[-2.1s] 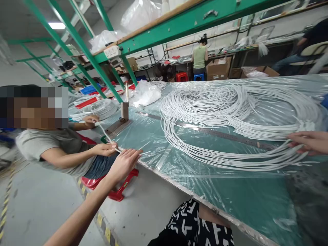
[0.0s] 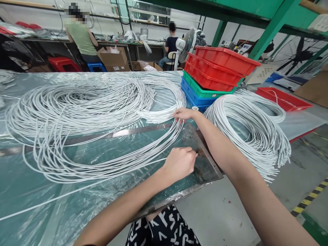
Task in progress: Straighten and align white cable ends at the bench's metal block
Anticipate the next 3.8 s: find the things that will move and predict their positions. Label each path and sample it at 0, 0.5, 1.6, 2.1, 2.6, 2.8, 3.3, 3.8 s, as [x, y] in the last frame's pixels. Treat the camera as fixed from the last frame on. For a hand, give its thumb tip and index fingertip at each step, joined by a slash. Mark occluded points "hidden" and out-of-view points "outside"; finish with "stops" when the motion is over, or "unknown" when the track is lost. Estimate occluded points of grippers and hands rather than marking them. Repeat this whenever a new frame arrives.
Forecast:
white cable: [82, 188] [78, 191] [78, 190] [77, 192] [78, 193] [75, 196] [84, 188] [66, 190]
left hand: [194, 155]/[190, 161] [194, 155]/[191, 162] [194, 153]/[190, 159] [194, 154]/[192, 160] [194, 154]/[192, 160] [194, 155]/[191, 161] [172, 113]/[174, 115] [171, 112]/[172, 116]
right hand: [172, 117]/[173, 119] [172, 118]/[172, 120] [173, 121]/[173, 122] [173, 121]/[173, 122] [172, 121]/[173, 122] [171, 122]/[173, 122] [168, 121]/[163, 119] [166, 114]/[166, 116]

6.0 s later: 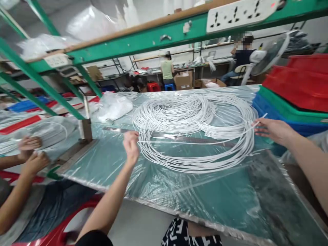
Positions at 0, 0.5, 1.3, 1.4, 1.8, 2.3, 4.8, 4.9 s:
white cable: [169, 142] [167, 149] [168, 149] [168, 148] [164, 149] hidden hidden hidden
left hand: [137, 141]/[142, 146] [143, 153]/[144, 148] [143, 151]/[144, 148] [146, 150]/[148, 147] [209, 133]/[208, 131] [213, 117]/[212, 121] unknown
right hand: [257, 121]/[254, 122] [256, 125]/[254, 129] [255, 122]/[255, 125] [254, 125]/[253, 127] [255, 123]/[252, 125] [256, 120]/[253, 121] [262, 126]/[263, 129] [261, 124]/[261, 126]

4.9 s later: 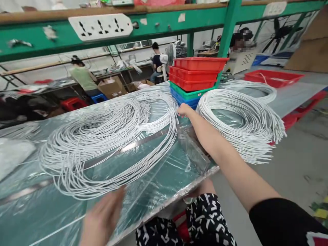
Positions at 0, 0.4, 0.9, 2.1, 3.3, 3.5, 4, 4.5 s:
white cable: [67, 225] [77, 198] [124, 183] [118, 190] [124, 186] stops
left hand: [121, 199]/[125, 190] [180, 149]/[180, 151] [187, 148]/[186, 154] [189, 152]/[189, 157] stops
right hand: [177, 113]/[178, 113] [176, 112]/[177, 112] [175, 112]/[176, 112] [175, 115]/[176, 116] [174, 116]/[175, 116] [174, 116]/[175, 116] [174, 117]/[176, 117] [173, 119]/[175, 119]

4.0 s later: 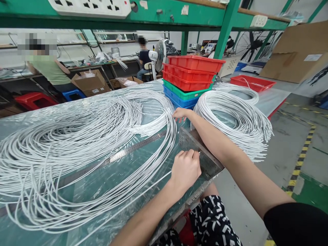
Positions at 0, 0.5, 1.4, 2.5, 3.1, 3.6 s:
white cable: [123, 208] [123, 207] [88, 224] [65, 244] [100, 197] [63, 210]
left hand: [195, 156]/[195, 162] [196, 156]/[195, 162] [158, 127]/[160, 125] [158, 126]/[158, 121] [97, 205]/[97, 211] [21, 206]/[29, 200]
right hand: [171, 119]/[173, 119] [171, 121]/[172, 120] [160, 125]/[156, 126] [158, 131]/[156, 133] [174, 108]/[173, 107] [170, 112]/[170, 113]

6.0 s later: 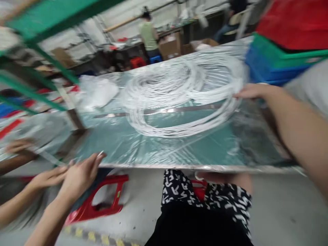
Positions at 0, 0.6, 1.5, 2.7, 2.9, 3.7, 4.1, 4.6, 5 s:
white cable: [57, 163] [153, 130] [177, 127] [170, 129] [170, 129] [168, 129] [170, 131] stops
left hand: [104, 161]/[106, 161] [230, 135]/[230, 135] [244, 130]/[236, 136] [242, 130]/[236, 136] [241, 131]/[235, 137] [239, 128]/[233, 134] [241, 131]/[235, 137] stops
right hand: [232, 93]/[240, 101] [231, 89]/[233, 92] [231, 86]/[232, 88] [229, 89]/[231, 92] [229, 89]/[230, 92] [227, 92]/[228, 94] stops

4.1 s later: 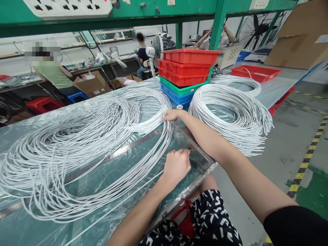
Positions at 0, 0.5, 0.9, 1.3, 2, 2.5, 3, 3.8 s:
white cable: [115, 206] [115, 207] [117, 207] [116, 207] [117, 207] [117, 207] [127, 208] [105, 211]
left hand: [187, 153]/[187, 159] [187, 153]/[187, 158] [187, 153]/[187, 158] [187, 153]/[187, 158] [186, 153]/[187, 159] [186, 154]/[187, 159] [186, 153]/[187, 158] [161, 133]/[166, 137]

